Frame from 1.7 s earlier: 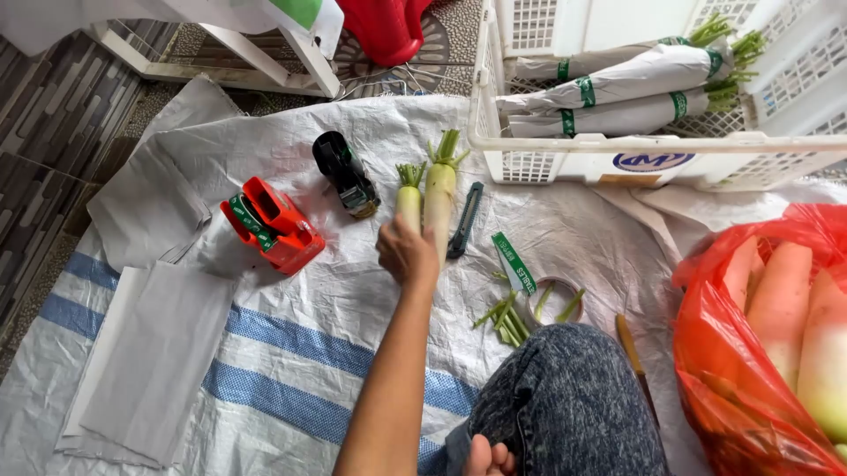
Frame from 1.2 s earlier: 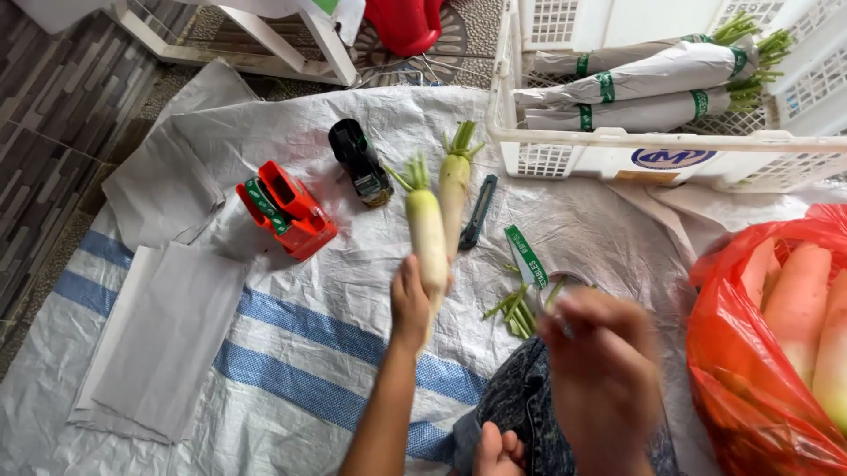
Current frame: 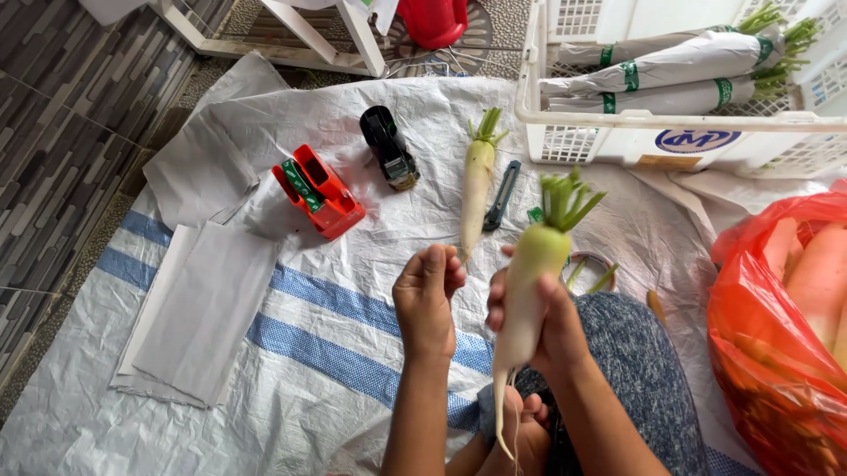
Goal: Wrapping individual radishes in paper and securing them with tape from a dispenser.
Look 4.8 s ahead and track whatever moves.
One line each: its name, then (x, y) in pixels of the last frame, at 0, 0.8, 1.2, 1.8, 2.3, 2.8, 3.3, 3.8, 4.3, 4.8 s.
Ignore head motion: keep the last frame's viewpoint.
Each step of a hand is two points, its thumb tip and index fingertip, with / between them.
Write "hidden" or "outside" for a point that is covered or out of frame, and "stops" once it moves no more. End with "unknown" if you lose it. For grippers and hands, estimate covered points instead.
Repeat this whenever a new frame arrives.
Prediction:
white radish with green stalks: (528, 294) (550, 259) (550, 264) (553, 267) (543, 254) (517, 267) (409, 338) (412, 349) stops
sheet of grey wrapping paper: (205, 311) (205, 311) (205, 311) (191, 298) (295, 322) (384, 334) (365, 334) (386, 325) (380, 324) (374, 325)
left hand: (441, 250)/(456, 258) (466, 368)/(462, 371) (262, 375)/(256, 371) (215, 354)/(214, 349) (335, 376)/(340, 374) (396, 413)/(404, 396) (399, 427)/(400, 426) (405, 403)/(406, 395) (402, 383)/(406, 387) (402, 367)/(403, 377)
right hand: (550, 276)/(505, 249) (567, 249)/(545, 245) (561, 257)/(545, 250) (560, 244)/(549, 235) (553, 253)/(538, 239) (524, 264)/(532, 252) (421, 325)/(436, 319) (416, 330)/(443, 340) stops

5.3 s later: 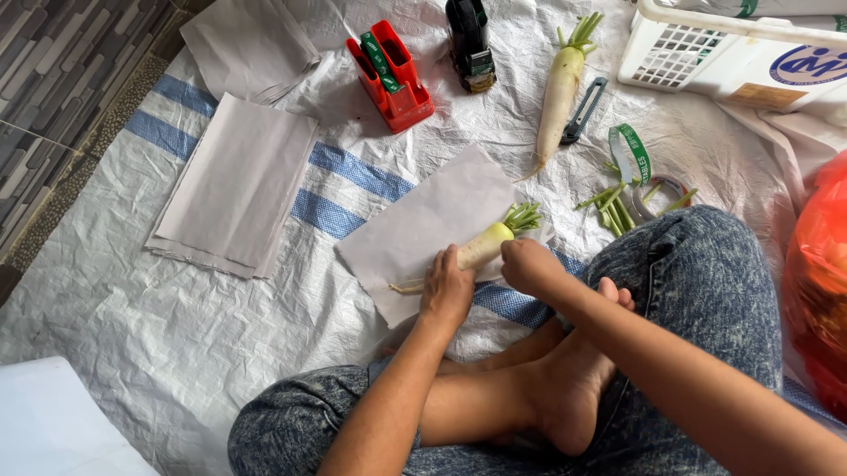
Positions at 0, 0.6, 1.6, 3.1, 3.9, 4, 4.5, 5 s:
white radish with green stalks: (470, 257) (468, 250) (477, 250) (476, 248) (462, 257) (458, 255) (452, 248) (446, 247)
sheet of grey wrapping paper: (434, 231) (434, 231) (432, 228) (434, 234) (428, 232) (424, 231) (418, 225) (415, 228)
left hand: (467, 279)/(467, 277) (471, 278)/(466, 278) (477, 269)/(473, 250) (463, 261)/(454, 256) (457, 272)/(455, 249) (453, 271)/(450, 245) (447, 264)/(441, 256) (428, 271)/(430, 268)
right hand: (509, 265)/(505, 262) (507, 278)/(498, 259) (502, 268)/(489, 268) (479, 263)/(473, 256) (472, 265)/(475, 261) (471, 263)/(473, 260) (461, 255)/(465, 254) (457, 253)/(462, 248)

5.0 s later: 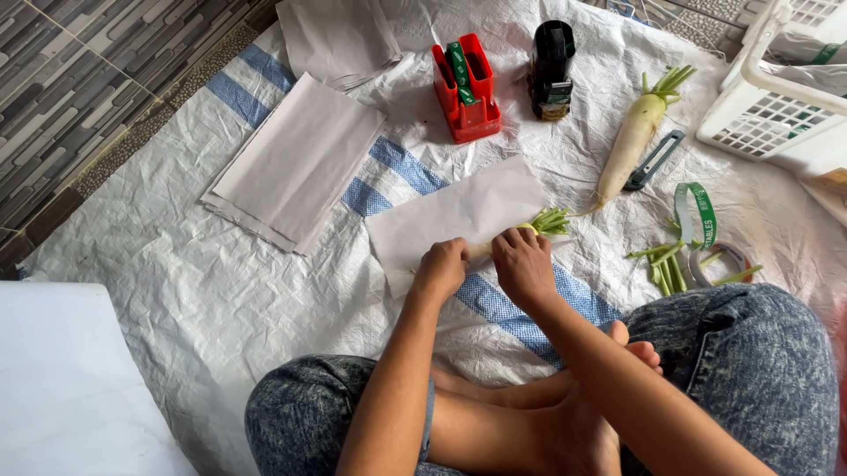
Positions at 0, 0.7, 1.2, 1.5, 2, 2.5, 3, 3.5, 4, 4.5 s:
sheet of grey wrapping paper: (457, 223) (459, 224) (461, 223) (459, 222) (464, 221) (460, 220) (468, 215) (463, 212) (463, 213) (460, 203)
left hand: (462, 267)/(465, 265) (486, 257)/(488, 251) (482, 250)/(481, 240) (478, 240)/(475, 233) (470, 247)/(473, 238) (480, 234)/(480, 214) (472, 228)/(471, 219) (473, 213)/(470, 207) (468, 231)/(464, 201) (452, 203)/(449, 188)
right hand: (494, 256)/(500, 251) (492, 244)/(495, 241) (508, 269)/(499, 229) (514, 256)/(499, 217) (518, 247)/(505, 210) (499, 234)/(498, 214) (490, 234)/(496, 204) (489, 226)/(486, 198) (486, 225)/(476, 194) (470, 208)/(471, 192)

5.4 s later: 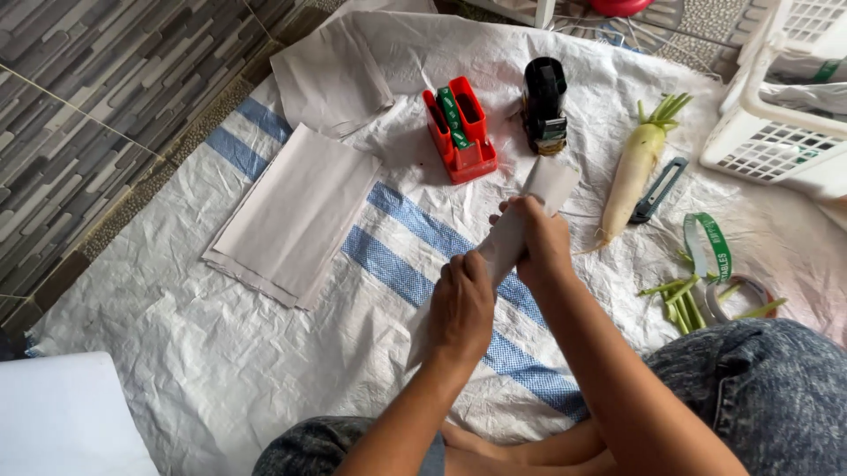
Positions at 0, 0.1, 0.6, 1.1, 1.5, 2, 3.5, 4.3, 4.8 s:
white radish with green stalks: hidden (512, 246) (593, 317) (542, 295) (510, 300) (551, 335) (655, 447) (595, 468) (592, 453)
sheet of grey wrapping paper: (500, 251) (507, 253) (578, 341) (528, 312) (494, 308) (544, 353) (637, 464) outside (586, 475)
left hand: (486, 281)/(474, 260) (499, 293)/(483, 266) (557, 407)/(561, 342) (558, 345)/(508, 269) (513, 316)/(483, 292) (543, 423)/(559, 326) outside/(526, 459) (501, 465)/(520, 419) outside
right hand: (514, 196)/(516, 201) (532, 195)/(522, 194) (637, 300)/(614, 297) (518, 278)/(550, 232) (475, 294)/(486, 277) (545, 387)/(511, 336) outside outside outside

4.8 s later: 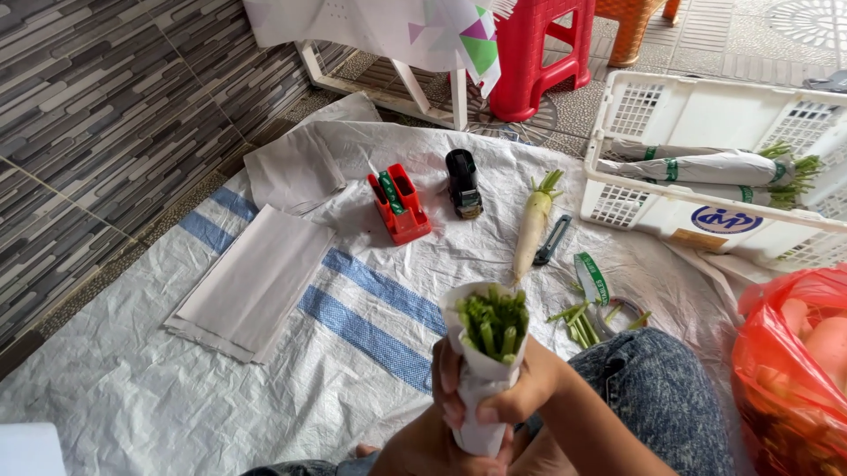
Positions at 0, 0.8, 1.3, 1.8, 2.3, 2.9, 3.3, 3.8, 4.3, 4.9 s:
white radish with green stalks: (486, 377) (519, 298) (537, 297) (509, 345) (423, 315) (441, 301) (452, 305) (475, 305) (486, 306) (490, 300)
sheet of grey wrapping paper: (483, 394) (512, 308) (529, 306) (503, 361) (424, 323) (441, 303) (450, 311) (472, 317) (483, 317) (487, 311)
left hand: (492, 467)/(502, 431) (483, 364)/(469, 355) (485, 375)/(482, 390) (459, 429)/(514, 389) (456, 372)/(454, 352) (443, 347)/(420, 325) (470, 367)/(444, 321) (450, 395)/(469, 370) (466, 406)/(468, 377) (477, 420)/(475, 420)
right hand: (484, 420)/(452, 388) (512, 297)/(505, 265) (543, 286)/(534, 259) (514, 360)/(490, 333) (437, 333)/(457, 273) (448, 335)/(456, 325) (431, 331)/(426, 309) (459, 331)/(439, 304) (475, 338)/(450, 305) (478, 336)/(453, 302)

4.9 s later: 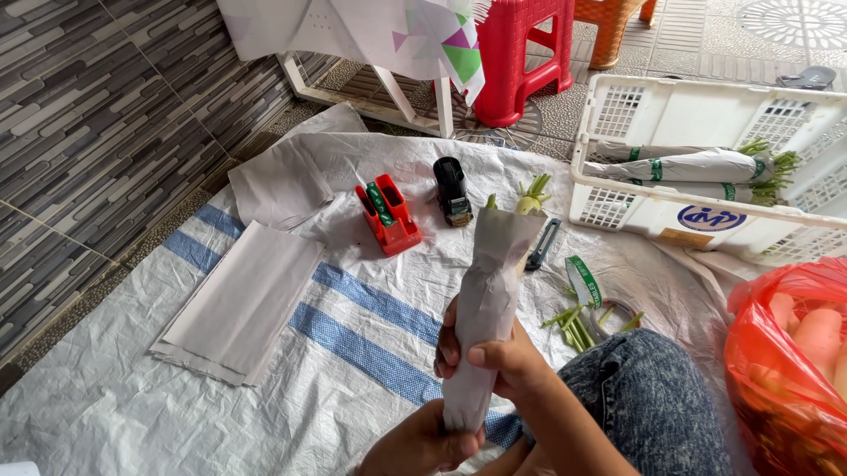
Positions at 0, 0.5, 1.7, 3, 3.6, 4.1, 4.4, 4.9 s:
white radish with green stalks: (484, 317) (492, 307) (432, 349) (441, 337) (462, 369) (461, 236) (427, 194) (400, 203)
sheet of grey wrapping paper: (482, 328) (489, 318) (436, 354) (444, 342) (465, 374) (467, 244) (435, 207) (411, 215)
left hand: (475, 440)/(473, 439) (475, 433)/(475, 444) (460, 381)/(461, 319) (476, 345)/(449, 312) (456, 374)/(477, 333) (430, 266)/(430, 250) (409, 246)/(393, 242) (401, 237)/(394, 235)
right hand: (474, 356)/(447, 321) (481, 347)/(455, 315) (448, 406)/(429, 371) (447, 403)/(436, 378) (491, 424)/(463, 419) (456, 278)/(455, 267) (415, 213)/(426, 215) (395, 218)/(405, 221)

